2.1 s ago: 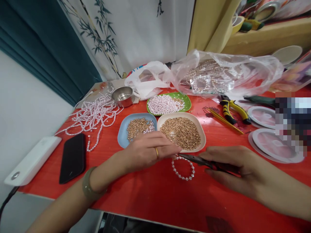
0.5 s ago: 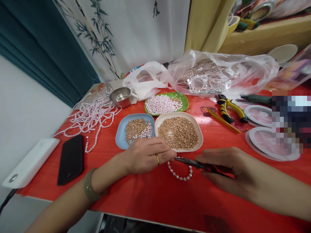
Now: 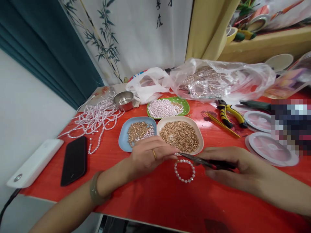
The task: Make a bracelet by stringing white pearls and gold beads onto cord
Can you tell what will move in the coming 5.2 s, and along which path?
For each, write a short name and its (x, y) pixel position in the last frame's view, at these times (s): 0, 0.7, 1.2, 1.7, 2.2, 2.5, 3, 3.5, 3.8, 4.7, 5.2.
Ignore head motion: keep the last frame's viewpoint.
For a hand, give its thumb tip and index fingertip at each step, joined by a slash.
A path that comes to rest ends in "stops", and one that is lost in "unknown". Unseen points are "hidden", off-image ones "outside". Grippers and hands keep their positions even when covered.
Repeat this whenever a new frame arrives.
pearl and gold bead bracelet: (185, 171) (183, 171) (183, 171) (182, 176) (179, 170) (176, 171) (176, 182) (182, 177) (187, 170) (185, 170) (185, 170)
black and red needle-nose pliers: (206, 162) (216, 128) (214, 132) (220, 133) stops
left hand: (176, 155)/(179, 153) (179, 160)/(178, 155) (177, 156)/(177, 152) (173, 144)/(174, 145) (169, 143)/(171, 147) (172, 145)/(173, 148) (177, 169)/(180, 170) (182, 182)/(189, 172) (186, 174)/(182, 173) (161, 147)/(165, 149) (150, 134)/(152, 132)
right hand: (204, 165)/(191, 160) (216, 133)/(222, 134) (214, 133)/(220, 133) (186, 173)/(169, 147) (181, 181)/(179, 180) (181, 178)/(185, 182) (182, 176)/(185, 181) (184, 177)/(187, 183) (184, 161)/(186, 169) (179, 131)/(177, 134) (181, 131)/(180, 135)

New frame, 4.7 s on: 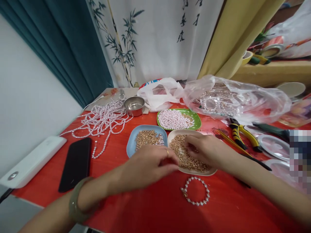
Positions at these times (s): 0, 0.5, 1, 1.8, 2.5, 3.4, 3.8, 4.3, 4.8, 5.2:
single white pearl bead: hidden hidden (170, 140) (189, 160) (189, 163) (193, 170) (196, 174) (199, 177) hidden hidden
left hand: (176, 165)/(179, 167) (160, 146)/(161, 144) (170, 141)/(170, 139) (194, 165)/(190, 159) (192, 168)/(188, 164) (199, 178)/(189, 169) (205, 183)/(192, 171) (206, 188)/(195, 177) (195, 167)/(203, 170) (191, 191)/(192, 190)
right hand: (191, 147)/(189, 150) (194, 147)/(193, 152) (192, 153)/(197, 152) (196, 169)/(209, 160) (192, 170)/(206, 163) (197, 175)/(211, 185) (202, 174)/(218, 189) (207, 180)/(207, 192) (205, 166)/(189, 166) (214, 192)/(201, 193)

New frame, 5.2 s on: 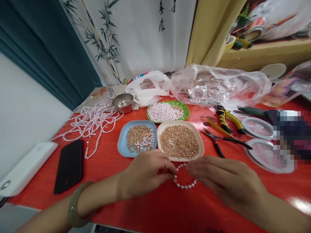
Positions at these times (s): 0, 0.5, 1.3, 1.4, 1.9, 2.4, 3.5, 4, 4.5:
pearl and gold bead bracelet: (185, 176) (184, 179) (185, 177) (183, 177) (181, 177) (183, 182) (175, 182) stops
left hand: (177, 175)/(179, 175) (166, 173)/(166, 176) (179, 170)/(175, 165) (180, 169)/(177, 164) (182, 166)/(175, 158) (189, 174)/(181, 163) (178, 171)/(180, 172) (177, 171)/(182, 172) (179, 171)/(183, 172)
right hand: (196, 173)/(184, 175) (187, 190)/(185, 198) (185, 189)/(185, 197) (186, 189)/(185, 196) (187, 173)/(187, 174) (183, 174)/(179, 183) (184, 177)/(186, 181) (183, 179)/(185, 181) (183, 179)/(185, 182)

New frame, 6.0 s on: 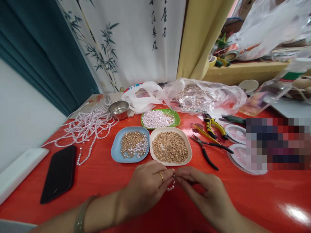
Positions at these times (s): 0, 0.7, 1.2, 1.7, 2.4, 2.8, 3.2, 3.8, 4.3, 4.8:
pearl and gold bead bracelet: (171, 183) (162, 178) (159, 178) (156, 176) (148, 171) (148, 171) (147, 172) (148, 169) (151, 170) (151, 170)
black and red needle-nose pliers: (206, 146) (206, 146) (202, 143) (202, 163) (178, 163) (180, 164) (180, 166) (182, 161) (176, 167) (177, 168)
left hand: (173, 177)/(176, 176) (171, 169)/(169, 168) (170, 170)/(168, 167) (167, 168)/(165, 164) (162, 157)/(161, 154) (162, 158)/(162, 155) (162, 161)/(161, 157) (161, 155)/(161, 153) (161, 156)/(163, 153) (161, 157)/(163, 154)
right hand: (179, 178)/(170, 178) (201, 161)/(204, 144) (202, 154)/(205, 140) (212, 171)/(192, 159) (187, 175)/(179, 178) (186, 175)/(167, 166) (187, 172)/(168, 165) (187, 165)/(175, 153) (177, 176)/(175, 187) (178, 176)/(168, 175)

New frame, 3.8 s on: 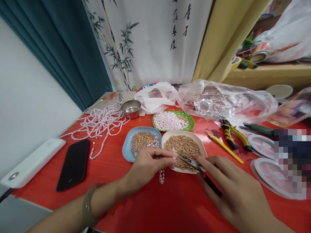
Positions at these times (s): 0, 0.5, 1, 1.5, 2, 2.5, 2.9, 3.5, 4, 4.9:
pearl and gold bead bracelet: (162, 175) (165, 175) (165, 176) (163, 177) (163, 177) (164, 177) (165, 178) (165, 178) (169, 171) (171, 175)
black and red needle-nose pliers: (202, 172) (197, 178) (196, 178) (195, 178) (196, 178) (196, 179) (196, 179) (198, 180) (200, 179) (196, 181)
left hand: (176, 161)/(177, 159) (176, 162)/(178, 159) (176, 163)/(179, 160) (176, 163)/(179, 160) (176, 164)/(180, 161) (177, 163)/(179, 161) (176, 164)/(180, 161) (177, 164)/(180, 162) (180, 169)/(176, 164) (178, 169)/(178, 168)
right hand: (205, 177)/(192, 160) (196, 187)/(192, 199) (196, 187)/(183, 183) (197, 191)/(187, 193) (197, 188)/(182, 182) (199, 188)/(182, 180) (198, 187)/(188, 194) (197, 189)/(184, 186) (201, 188)/(190, 188) (200, 190)/(182, 170)

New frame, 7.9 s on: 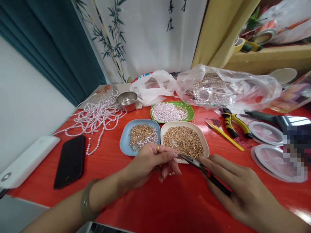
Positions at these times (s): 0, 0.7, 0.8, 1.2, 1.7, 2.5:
black and red needle-nose pliers: (204, 170) (203, 173) (203, 173) (202, 174) (201, 174) (209, 165)
left hand: (176, 152)/(179, 166) (174, 152)/(180, 168) (174, 152)/(178, 167) (175, 154)/(175, 167) (176, 155)/(175, 165) (177, 156)/(185, 162)
right hand: (212, 173)/(196, 162) (210, 175)/(194, 164) (210, 175)/(194, 165) (209, 177)/(191, 167) (206, 177)/(187, 167) (210, 170)/(196, 156)

